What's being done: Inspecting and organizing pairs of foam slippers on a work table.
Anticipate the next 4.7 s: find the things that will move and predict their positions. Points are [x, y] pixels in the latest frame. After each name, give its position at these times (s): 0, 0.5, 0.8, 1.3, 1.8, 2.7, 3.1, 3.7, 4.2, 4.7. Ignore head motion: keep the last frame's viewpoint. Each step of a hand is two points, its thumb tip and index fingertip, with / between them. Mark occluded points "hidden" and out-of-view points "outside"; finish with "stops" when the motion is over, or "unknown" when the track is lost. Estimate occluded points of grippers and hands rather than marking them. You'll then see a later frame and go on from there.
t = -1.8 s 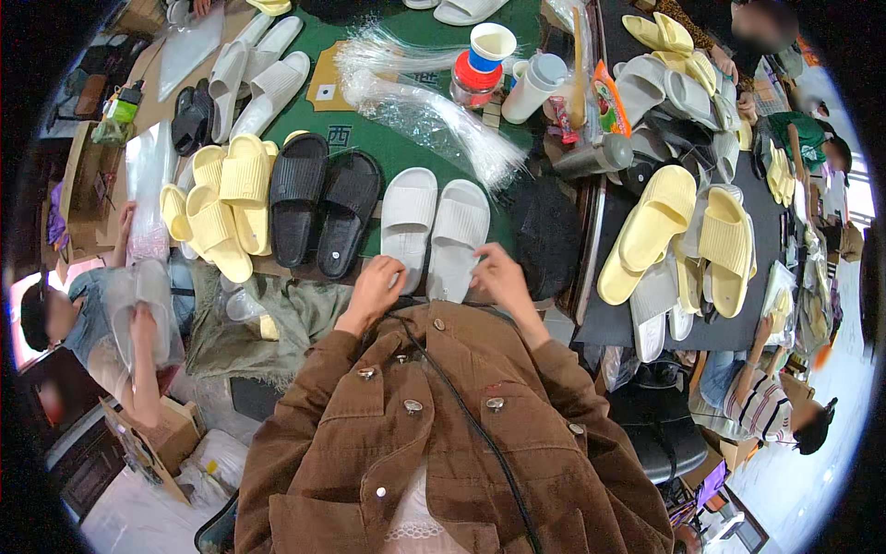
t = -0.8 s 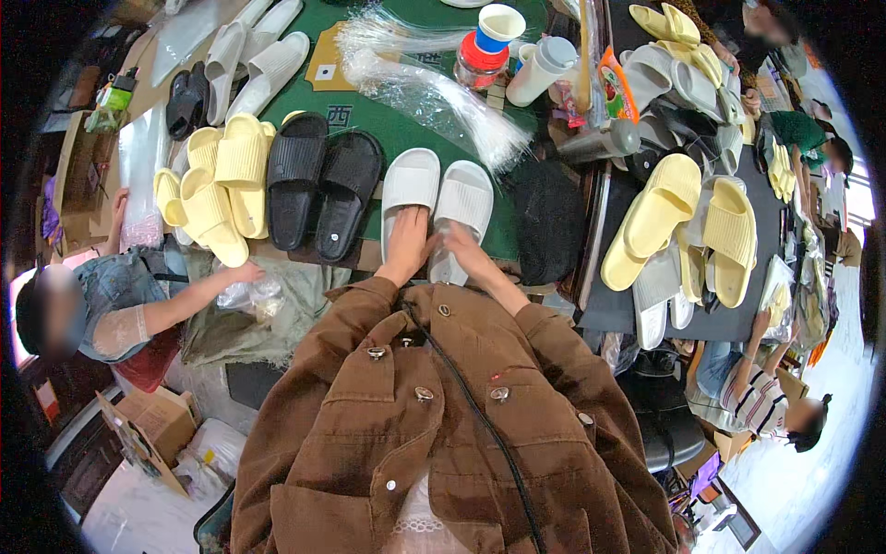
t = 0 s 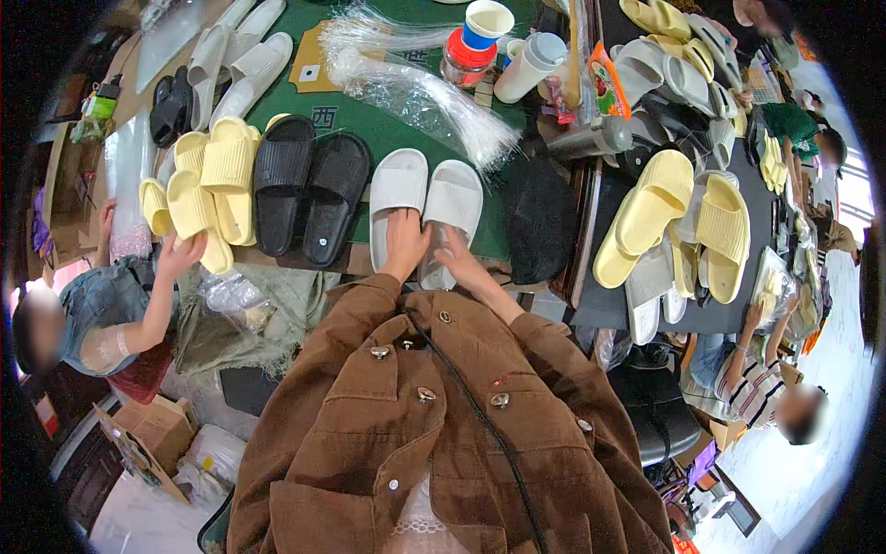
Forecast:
light gray foam slipper: [450, 217] [451, 222] [459, 225] [463, 223] [463, 227] [460, 245] [439, 241] [430, 241] stops
left hand: [428, 226]/[418, 213] [426, 226]/[423, 219] [427, 232]/[427, 220] [423, 233]/[433, 212] [423, 236]/[435, 211] [419, 252]/[428, 237] [404, 222]/[413, 211] [376, 232]/[371, 212] [360, 221]/[356, 214] [347, 214]/[348, 210]
right hand: [436, 251]/[444, 223] [480, 231]/[470, 226] [490, 193]/[484, 190] [461, 201]/[457, 208] [464, 207]/[466, 211] [469, 208]/[466, 202] [478, 206]/[477, 199] [481, 219]/[478, 210] [487, 224]/[484, 212] [480, 226]/[477, 214]

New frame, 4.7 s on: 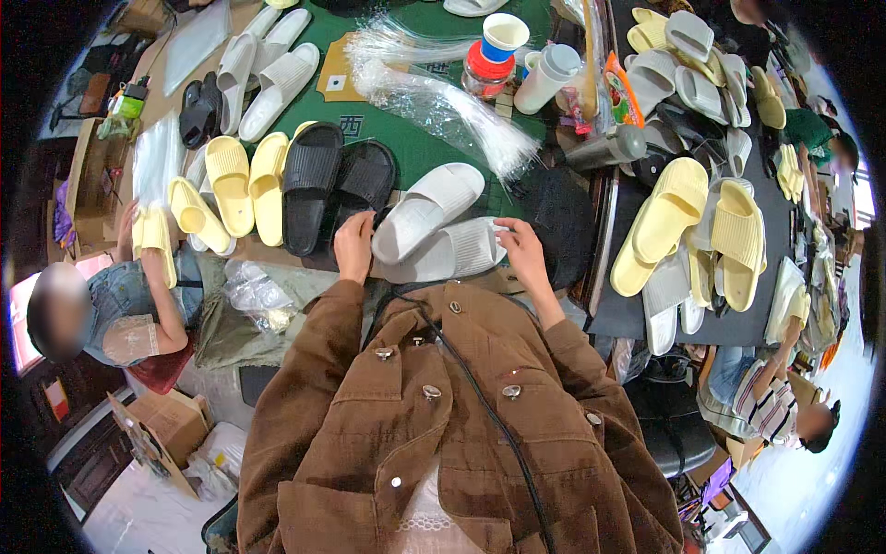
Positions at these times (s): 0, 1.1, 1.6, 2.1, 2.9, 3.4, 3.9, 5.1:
light gray foam slipper: [428, 211] [441, 205] [434, 206] [429, 207] [373, 182] [195, 187] stops
light gray foam slipper: [447, 251] [470, 247] [472, 247] [467, 247] [435, 210] [243, 169] [240, 187] [240, 187]
pale yellow foam slipper: [670, 209] [670, 209] [669, 208] [693, 231] [651, 237] [660, 241] [691, 244] [407, 215]
pale yellow foam slipper: [738, 241] [738, 241] [722, 227] [738, 252] [700, 255] [703, 263] [733, 288] [467, 209]
black foam slipper: [361, 191] [361, 191] [361, 191] [361, 191] [361, 191] [361, 191] [357, 190] [336, 198]
black foam slipper: [310, 187] [310, 187] [310, 187] [310, 187] [310, 187] [310, 187] [307, 188] [283, 192]
left hand: [372, 219]/[373, 215] [439, 244]/[446, 230] [439, 249]/[448, 225] [433, 261]/[443, 246] [396, 227]/[395, 217] [247, 188]/[233, 171] [375, 219]/[382, 203] [394, 237]/[387, 206]
right hand: [500, 233]/[497, 221] [689, 275]/[677, 255] [677, 224]/[682, 211] [717, 244]/[713, 241] [667, 250]/[669, 244] [686, 261]/[684, 253] [707, 284]/[712, 269] [506, 206]/[495, 201]

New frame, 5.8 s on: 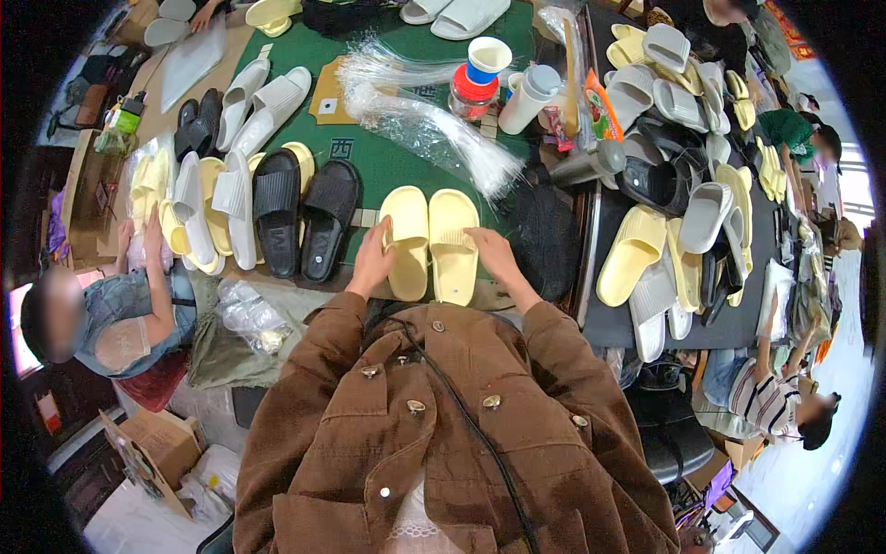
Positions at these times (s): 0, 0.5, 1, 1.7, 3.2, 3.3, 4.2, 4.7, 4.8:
left hand: [389, 248]/[385, 216] [433, 245]/[436, 235] [374, 227]/[384, 222] [398, 277]/[395, 254] [444, 266]/[429, 240] [444, 265]/[428, 240] [452, 265]/[432, 240] [443, 257]/[431, 257] [443, 256]/[431, 258]
right hand: [475, 231]/[466, 231] [460, 259]/[460, 260] [468, 286]/[466, 277] [451, 287]/[448, 282] [451, 270]/[445, 249] [452, 270]/[446, 248] [457, 273]/[447, 247] [456, 279]/[444, 250] [458, 281]/[449, 250]

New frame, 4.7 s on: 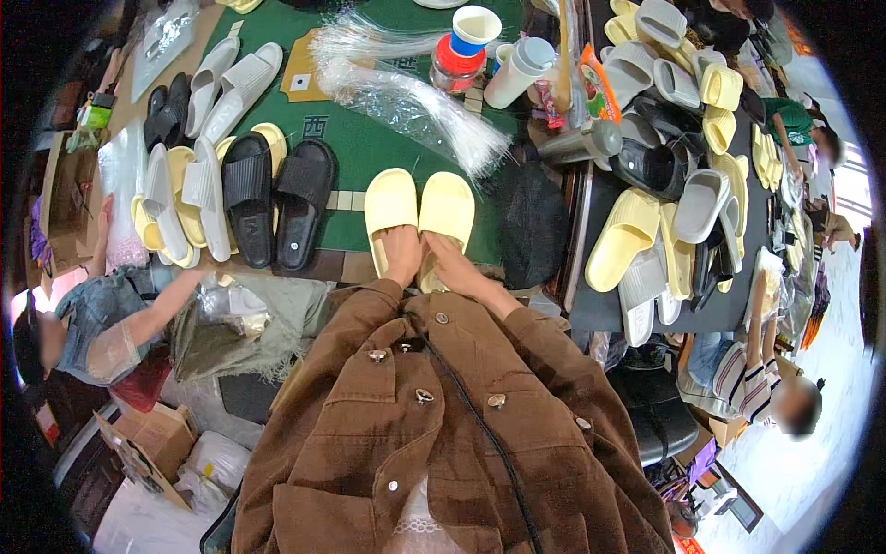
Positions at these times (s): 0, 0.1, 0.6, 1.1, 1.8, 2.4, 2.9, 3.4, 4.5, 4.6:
pale yellow foam slipper: [444, 224] [445, 225] [443, 230] [446, 234] [446, 237] [434, 246] [443, 242] stops
left hand: [424, 237]/[411, 238] [424, 237]/[412, 239] [420, 233]/[413, 220] [421, 244]/[425, 213] [419, 243]/[423, 214] [396, 227]/[396, 218] [431, 221]/[430, 213] [423, 223]/[423, 217] stops
right hand: [438, 262]/[426, 232] [440, 264]/[430, 231] [469, 222]/[464, 213] [456, 197]/[460, 196] [462, 184]/[460, 185] [450, 204]/[447, 204] [445, 210]/[442, 206] [453, 214]/[450, 210] [440, 222]/[438, 219] [442, 220]/[440, 215]

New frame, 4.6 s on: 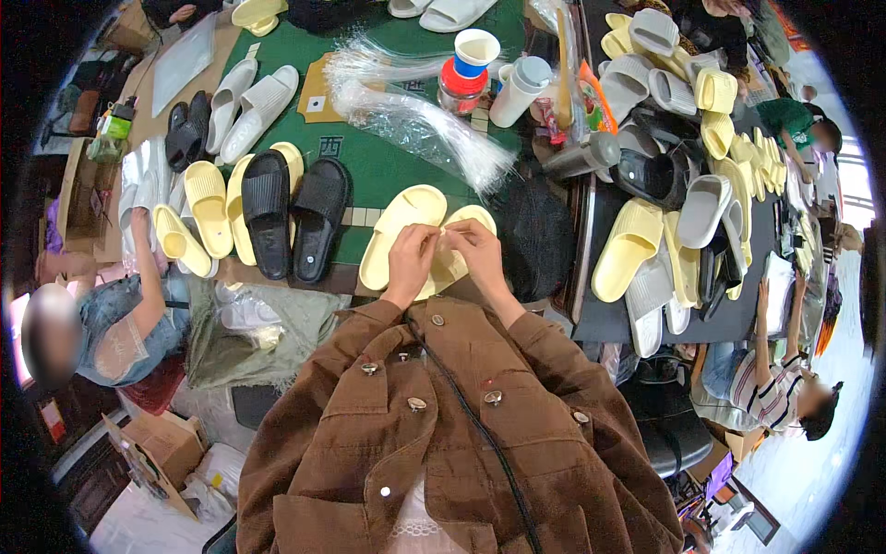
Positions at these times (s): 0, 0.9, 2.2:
left hand: [434, 237]/[435, 233] [431, 232]/[432, 226] [410, 247]/[415, 243]
right hand: [451, 233]/[448, 229] [449, 226]/[444, 223] [679, 294]/[682, 286]

